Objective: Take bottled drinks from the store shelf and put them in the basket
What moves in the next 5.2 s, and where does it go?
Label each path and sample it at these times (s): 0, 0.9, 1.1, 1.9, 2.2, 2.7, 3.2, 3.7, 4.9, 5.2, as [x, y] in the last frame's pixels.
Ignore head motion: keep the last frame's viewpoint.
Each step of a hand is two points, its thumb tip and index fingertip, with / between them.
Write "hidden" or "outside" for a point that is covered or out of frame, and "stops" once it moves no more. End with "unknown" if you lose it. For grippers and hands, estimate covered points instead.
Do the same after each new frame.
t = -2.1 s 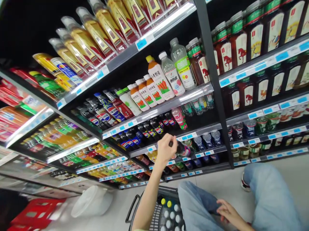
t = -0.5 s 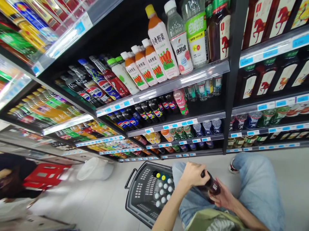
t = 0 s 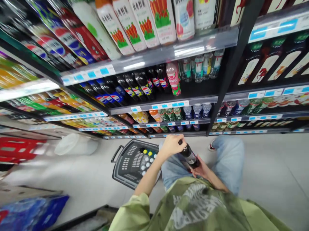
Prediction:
Pepsi bottle with black and magenta label: [189, 155] [185, 153] [182, 152] [180, 151] [182, 154] [184, 154] [188, 160] [186, 158] [133, 158] [137, 158]
left hand: [182, 141]/[182, 144] [175, 132]/[174, 137] [173, 131]/[171, 135] [171, 129]/[167, 134] [173, 131]/[171, 135] [175, 129]/[172, 135] [179, 133]/[175, 136] [179, 134]/[175, 139] [130, 155]/[131, 156] [133, 156]/[133, 156]
right hand: [197, 154]/[192, 169] [196, 164]/[186, 163] [184, 169]/[187, 157] [181, 167]/[185, 156] [189, 164]/[183, 164] [183, 167]/[185, 155] [193, 156]/[182, 165] [185, 164]/[186, 162] [211, 146]/[215, 145] unknown

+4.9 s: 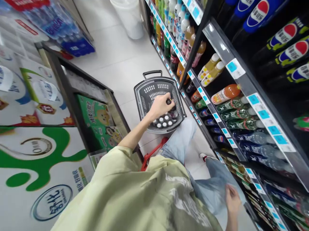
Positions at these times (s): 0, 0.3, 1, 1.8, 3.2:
Pepsi bottle with black and magenta label: [171, 107] [162, 100] stops
left hand: [172, 101]/[171, 102] [162, 94]/[161, 93] [165, 98]/[164, 98] [177, 140]/[181, 140] [262, 228]/[248, 199]

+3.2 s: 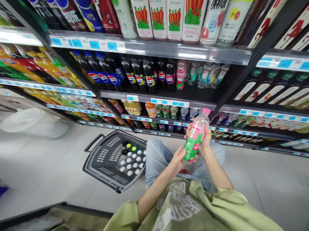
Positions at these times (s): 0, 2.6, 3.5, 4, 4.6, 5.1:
pink drink bottle with pink cap: [196, 136] [118, 147] stops
Pepsi bottle with black and magenta label: [170, 76] [170, 76] [170, 76] [171, 80] [177, 132] [179, 150]
left hand: [189, 151]/[190, 146] [120, 148]/[118, 146] [155, 154]/[155, 146] [154, 154]/[153, 147] [162, 143]/[165, 140] [180, 139]/[178, 130]

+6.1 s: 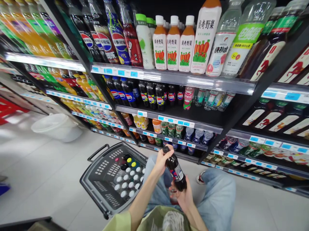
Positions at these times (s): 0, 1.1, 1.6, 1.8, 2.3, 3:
Pepsi bottle with black and magenta label: [175, 169] [170, 173] [133, 184] [111, 179] [114, 173] [122, 173]
left hand: [174, 150]/[172, 153] [165, 158]/[159, 162] [117, 173]/[116, 179] [105, 173]/[103, 177] [110, 169]/[108, 170] [121, 174]/[121, 172]
right hand: [187, 175]/[173, 180] [182, 177]/[179, 190] [148, 195]/[148, 196] [143, 203]/[142, 198] [144, 199]/[139, 199] [146, 202]/[137, 195]

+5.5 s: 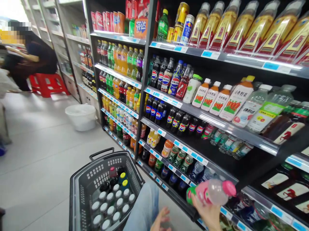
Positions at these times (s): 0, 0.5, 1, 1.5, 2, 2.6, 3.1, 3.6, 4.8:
pink drink bottle with pink cap: hidden hidden [196, 226] [203, 230] [198, 227] outside [156, 228] [116, 183] [108, 178]

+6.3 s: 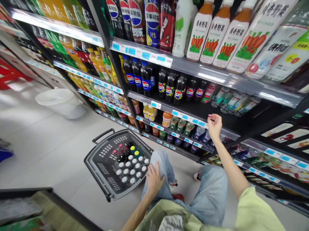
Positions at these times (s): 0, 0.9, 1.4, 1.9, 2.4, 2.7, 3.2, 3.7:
Pepsi bottle with black and lime label: [180, 90] [186, 96] [190, 99] [193, 136] [184, 155] [179, 167] [156, 181] [118, 176]
left hand: [162, 174]/[158, 162] [162, 174]/[158, 162] [162, 175]/[158, 163] [178, 173]/[168, 158] [184, 175]/[178, 160] [173, 196]/[184, 189] [154, 184]/[155, 166] [114, 172]/[115, 174]

